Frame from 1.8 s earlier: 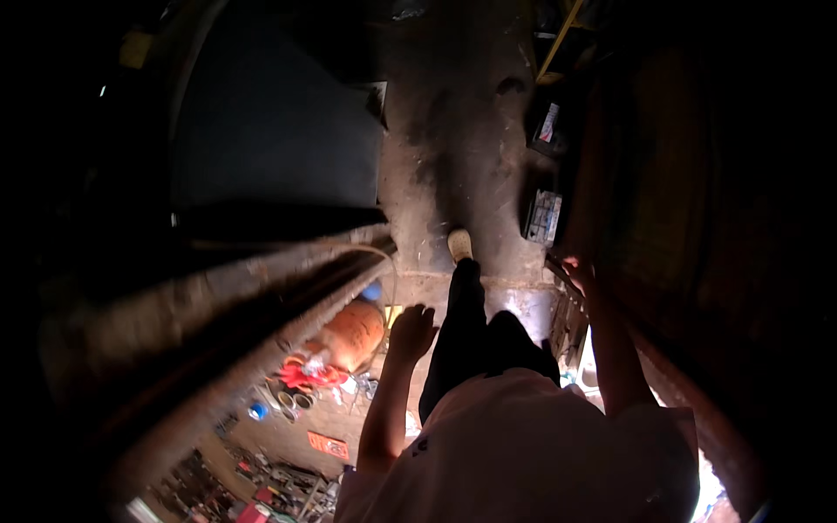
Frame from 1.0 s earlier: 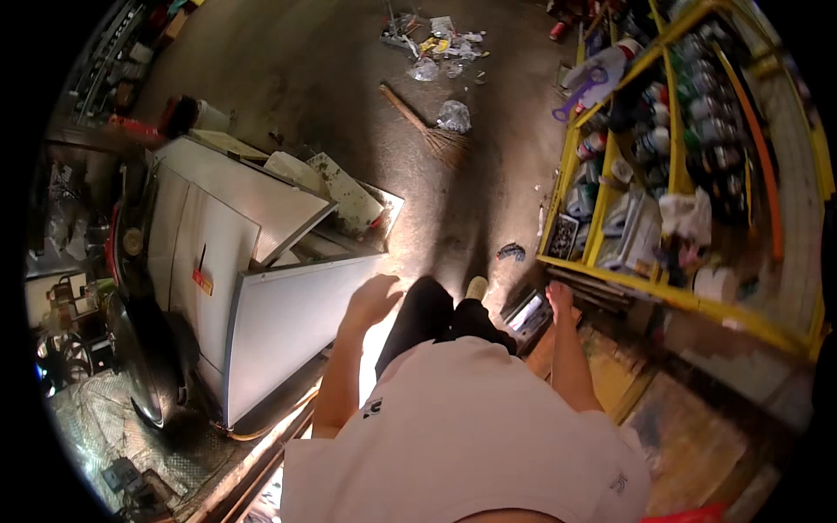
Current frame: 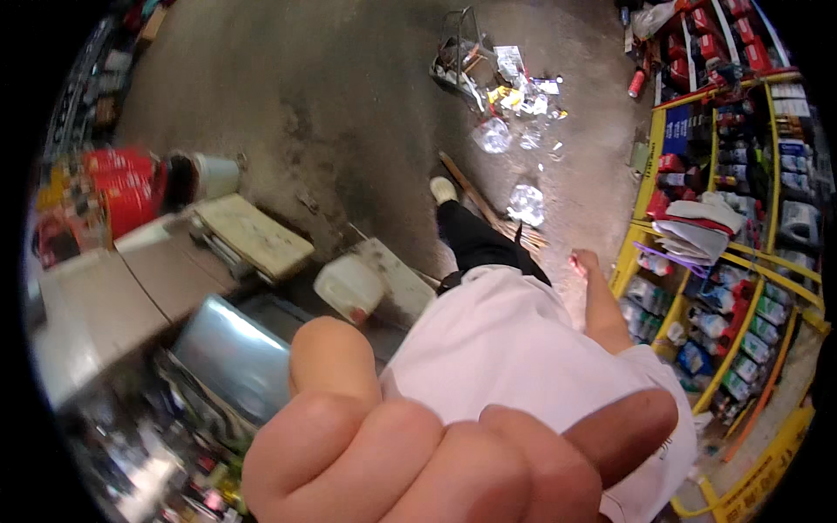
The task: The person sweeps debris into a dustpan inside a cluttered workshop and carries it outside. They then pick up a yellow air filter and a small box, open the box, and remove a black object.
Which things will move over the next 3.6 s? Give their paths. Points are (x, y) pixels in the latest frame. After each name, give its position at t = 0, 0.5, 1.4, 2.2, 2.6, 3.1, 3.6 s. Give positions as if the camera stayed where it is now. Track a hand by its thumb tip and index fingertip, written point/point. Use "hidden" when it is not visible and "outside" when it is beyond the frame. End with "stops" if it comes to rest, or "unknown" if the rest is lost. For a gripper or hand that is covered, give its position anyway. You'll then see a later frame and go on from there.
straw hand broom: (489, 209) (489, 209) (477, 215) (481, 104) (478, 41) (536, 116) (478, 89)
left hand: (617, 365)/(554, 401) (446, 49)/(422, 58) (345, 128)/(356, 144) (442, 18)/(442, 2) (463, 35)/(456, 37) (468, 34)/(451, 37) (471, 36)/(456, 37)
right hand: (571, 250)/(570, 254) (482, 137)/(483, 140) (447, 190)/(439, 198) (441, 109)/(433, 115) (425, 61)/(418, 64) (512, 122)/(508, 130) (450, 123)/(456, 133)

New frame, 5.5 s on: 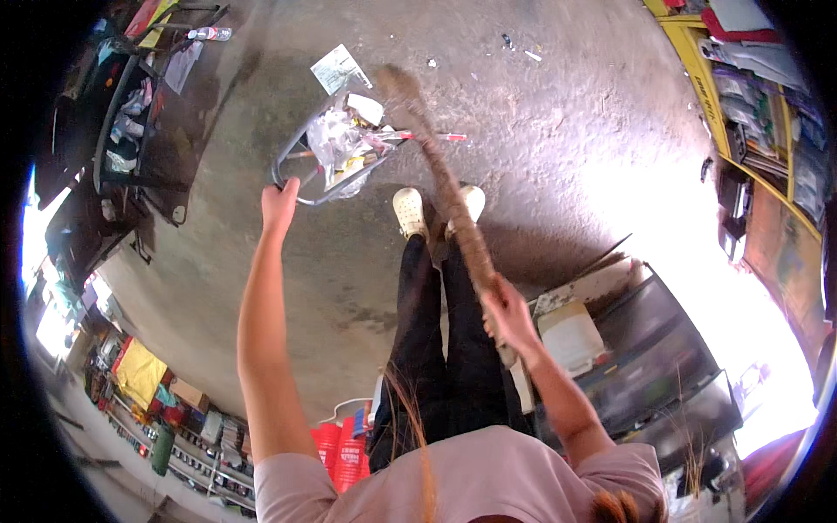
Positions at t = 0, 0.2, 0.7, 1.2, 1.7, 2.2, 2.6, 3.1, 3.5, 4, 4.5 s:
straw hand broom: (445, 190) (504, 107) (450, 161) (535, 174) (493, 146) (523, 178) (640, 208) (694, 193) (687, 144) (692, 138) (680, 112)
metal dustpan with long loop handle: (343, 144) (333, 142) (332, 141) (336, 143) (342, 134) (363, 135) (366, 133) (433, 105) (497, 97) (524, 114) (517, 99)
left hand: (292, 177)/(290, 196) (310, 165)/(306, 184) (310, 160)/(310, 173) (308, 157)/(306, 170) (306, 156)/(300, 175) (299, 166)/(295, 177) (296, 166)/(295, 179) (290, 170)/(291, 192) (339, 154)/(341, 178) (381, 153)/(379, 175) (396, 152)/(395, 173)
right hand: (485, 295)/(488, 277) (526, 168)/(535, 159) (486, 216)/(494, 209) (554, 260)/(552, 251) (498, 200)/(499, 208) (528, 274)/(535, 263) (609, 248)/(610, 244) (671, 213)/(673, 214) (670, 156)/(670, 156) (679, 170)/(679, 164) (672, 151)/(672, 142)

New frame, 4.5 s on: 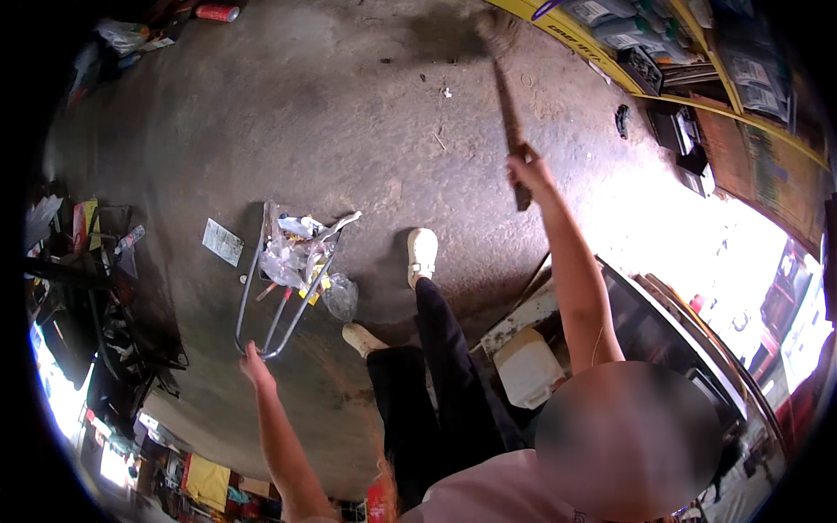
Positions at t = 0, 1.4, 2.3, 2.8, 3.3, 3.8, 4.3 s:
straw hand broom: (506, 105) (387, 220) (337, 342) (396, 372) (389, 385) (248, 382) (239, 333)
metal dustpan with long loop handle: (296, 256) (282, 269) (263, 303) (240, 333) (209, 369) stops
left hand: (249, 342)/(258, 353) (246, 331)/(255, 344) (255, 314)/(264, 320) (224, 375)/(231, 373) (207, 401)/(213, 404) (203, 385)/(210, 389) (208, 382)/(217, 387)
right hand: (513, 167)/(516, 149) (428, 305)/(436, 273) (382, 407)/(384, 380) (421, 423)/(421, 413) (397, 407)/(397, 412) (259, 409)/(263, 405) (271, 381)/(275, 357)

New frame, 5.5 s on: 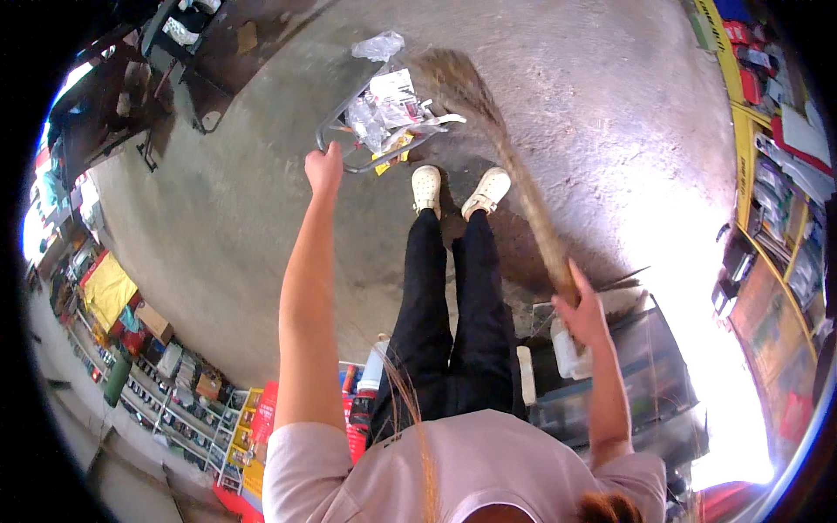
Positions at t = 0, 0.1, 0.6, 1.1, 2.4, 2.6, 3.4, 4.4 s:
straw hand broom: (510, 160) (501, 127) (479, 73) (526, 177) (492, 219) (570, 244) (390, 208) (687, 240)
metal dustpan with long loop handle: (385, 118) (384, 119) (386, 120) (390, 117) (376, 122) (375, 122) (367, 120) (705, 170)
left hand: (334, 143)/(328, 161) (334, 145)/(329, 164) (336, 142)/(330, 160) (328, 147)/(320, 164) (326, 144)/(316, 157) (319, 145)/(310, 158) (323, 152)/(314, 164) (707, 160)/(683, 153)
right hand: (554, 297)/(571, 257) (555, 250)/(569, 209) (529, 144)/(527, 113) (534, 282)/(550, 256) (500, 336)/(524, 310) (552, 331)/(567, 314) (397, 270)/(397, 263) (666, 308)/(653, 299)

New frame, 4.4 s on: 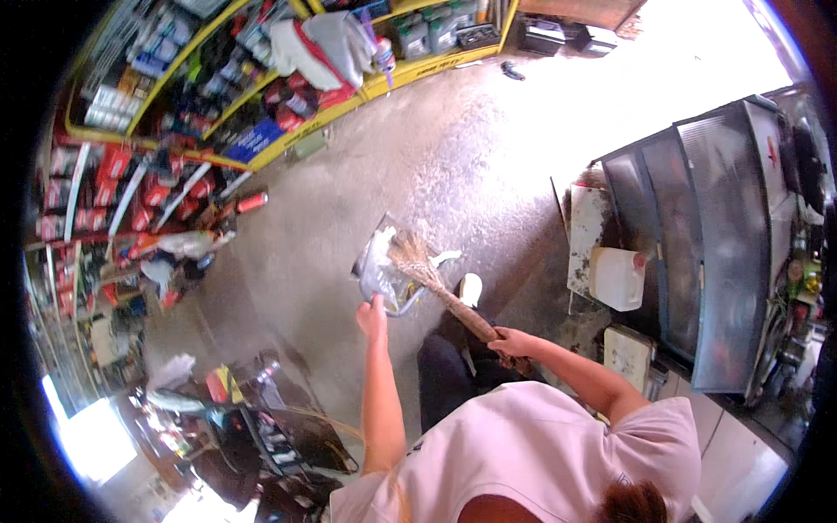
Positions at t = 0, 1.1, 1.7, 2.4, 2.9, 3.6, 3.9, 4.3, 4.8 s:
straw hand broom: (447, 298) (631, 53) (691, 43) (708, 48) (697, 51) (693, 68) (714, 95) (733, 125) (725, 132)
metal dustpan with long loop handle: (392, 264) (609, 29) (679, 26) (690, 27) (682, 28) (672, 45) (669, 49) stops
left hand: (376, 293)/(378, 307) (602, 20)/(590, 19) (679, 23)/(670, 23) (685, 22)/(680, 22) (678, 23)/(675, 24) (666, 28)/(665, 29) (663, 28)/(659, 29) (663, 28)/(658, 29) (664, 23)/(665, 25)
right hand: (488, 346)/(488, 342) (632, 80)/(629, 84) (691, 52)/(686, 54) (712, 53)/(707, 57) (704, 59)/(700, 64) (708, 81)/(705, 86) (733, 106)/(730, 112) (736, 130)/(733, 130) (723, 135)/(723, 136)

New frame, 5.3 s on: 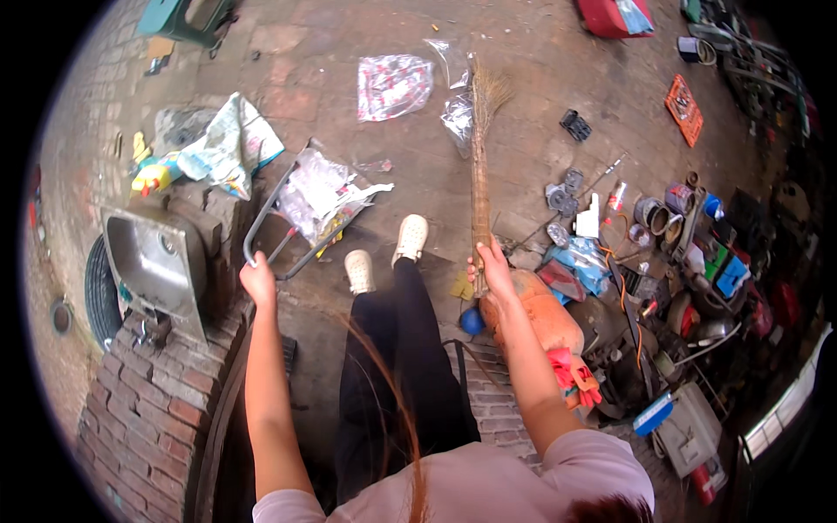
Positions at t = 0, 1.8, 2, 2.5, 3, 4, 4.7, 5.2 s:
straw hand broom: (480, 177) (440, 184) (429, 216) (366, 290) (402, 265) hidden hidden hidden
metal dustpan with long loop handle: (314, 199) (292, 219) (292, 223) (295, 219) (302, 168) hidden hidden hidden
plastic bag with red print: (394, 86) (394, 86) (394, 86) (394, 86) (337, 135) hidden hidden hidden
clear plastic packaging bag: (458, 115) (458, 115) (458, 115) (458, 115) (415, 172) hidden hidden hidden
left hand: (257, 251)/(263, 269) (283, 253)/(284, 260) (285, 251)/(285, 258) (300, 254)/(298, 262) (294, 225)/(297, 235) unknown
right hand: (481, 245)/(486, 231) (476, 285)/(487, 257) (449, 282)/(460, 263) (402, 345)/(397, 330) (456, 357)/(450, 331) unknown

